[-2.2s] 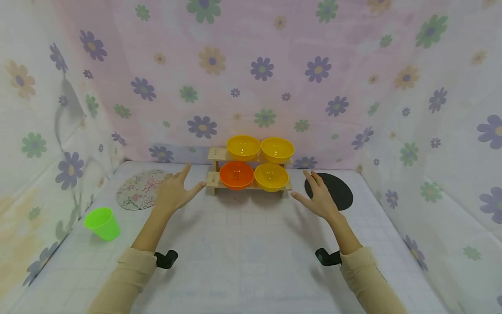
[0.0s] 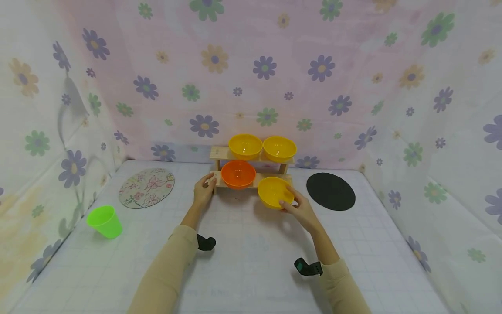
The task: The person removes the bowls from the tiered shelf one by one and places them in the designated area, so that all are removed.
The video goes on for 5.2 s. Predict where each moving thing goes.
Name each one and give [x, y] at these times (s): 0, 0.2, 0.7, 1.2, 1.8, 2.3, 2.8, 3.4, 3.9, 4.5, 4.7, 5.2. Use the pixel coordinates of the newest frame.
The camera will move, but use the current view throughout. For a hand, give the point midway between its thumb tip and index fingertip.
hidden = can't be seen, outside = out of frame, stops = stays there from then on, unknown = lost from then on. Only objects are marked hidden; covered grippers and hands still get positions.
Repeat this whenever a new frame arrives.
yellow plastic bowl: [275, 193] [274, 200] [255, 210] [242, 215] stops
orange plastic bowl: [238, 174] [238, 174] [238, 174] [238, 174] [238, 174] [238, 174] [238, 174] [238, 175] [239, 175] [243, 180] [247, 182] [260, 188]
right hand: [287, 194] [285, 201] [267, 211] [255, 215] [253, 218] [262, 207] [261, 185] [251, 178] [251, 176] [255, 181] [260, 184] [273, 190]

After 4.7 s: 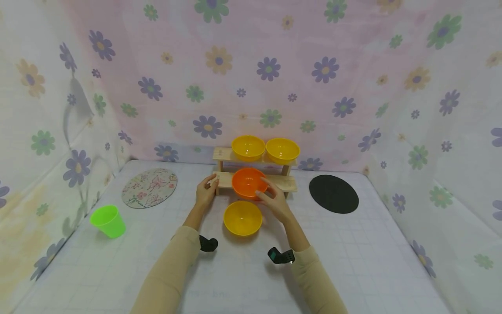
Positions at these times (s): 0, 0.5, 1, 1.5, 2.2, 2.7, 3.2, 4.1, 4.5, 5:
orange plastic bowl: [249, 183] [263, 189] [272, 196] [277, 206] [281, 218] stops
right hand: [263, 185] [276, 191] [285, 198] [291, 209] [296, 220] [295, 222] [302, 211] [300, 166] [297, 158] [293, 150]

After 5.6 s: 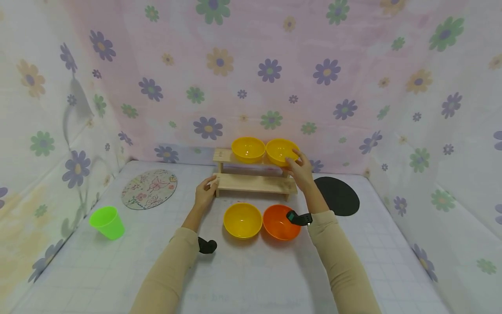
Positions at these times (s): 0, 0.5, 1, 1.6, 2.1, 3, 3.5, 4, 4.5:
yellow plastic bowl: [283, 153] [283, 157] [288, 169] [297, 184] [307, 194] [314, 208] [318, 214] [322, 220] [322, 224]
right hand: [295, 153] [296, 158] [303, 171] [311, 186] [321, 196] [329, 212] [333, 218] [336, 225] [336, 228]

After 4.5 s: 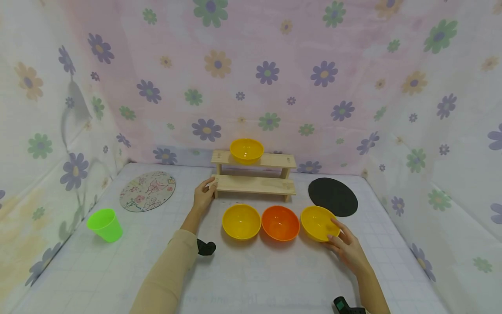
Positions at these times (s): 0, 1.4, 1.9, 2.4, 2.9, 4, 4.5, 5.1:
right hand: [335, 228] [343, 217] [337, 195] [327, 183] [320, 174] [286, 162] [274, 157] [265, 151]

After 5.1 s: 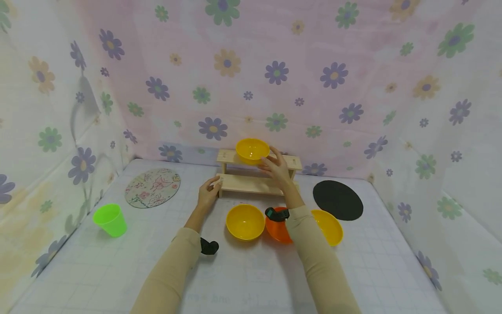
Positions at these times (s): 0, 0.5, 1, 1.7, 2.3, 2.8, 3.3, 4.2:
yellow plastic bowl: [253, 152] [253, 151] [255, 153] [260, 157] [265, 166] [271, 175] [278, 181] [309, 198]
right hand: [271, 152] [267, 148] [268, 151] [275, 156] [279, 166] [286, 174] [294, 180] [325, 199]

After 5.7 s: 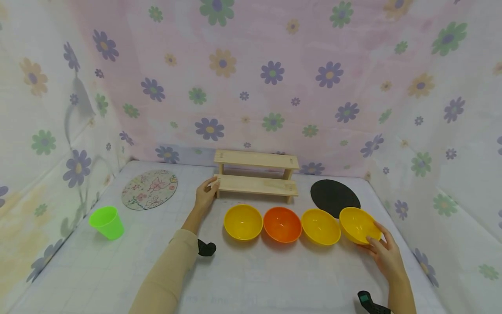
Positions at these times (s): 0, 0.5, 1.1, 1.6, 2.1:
left hand: [221, 181] [221, 181] [221, 183] [208, 183] [197, 180]
right hand: [376, 228] [374, 233] [382, 229] [373, 212] [382, 222]

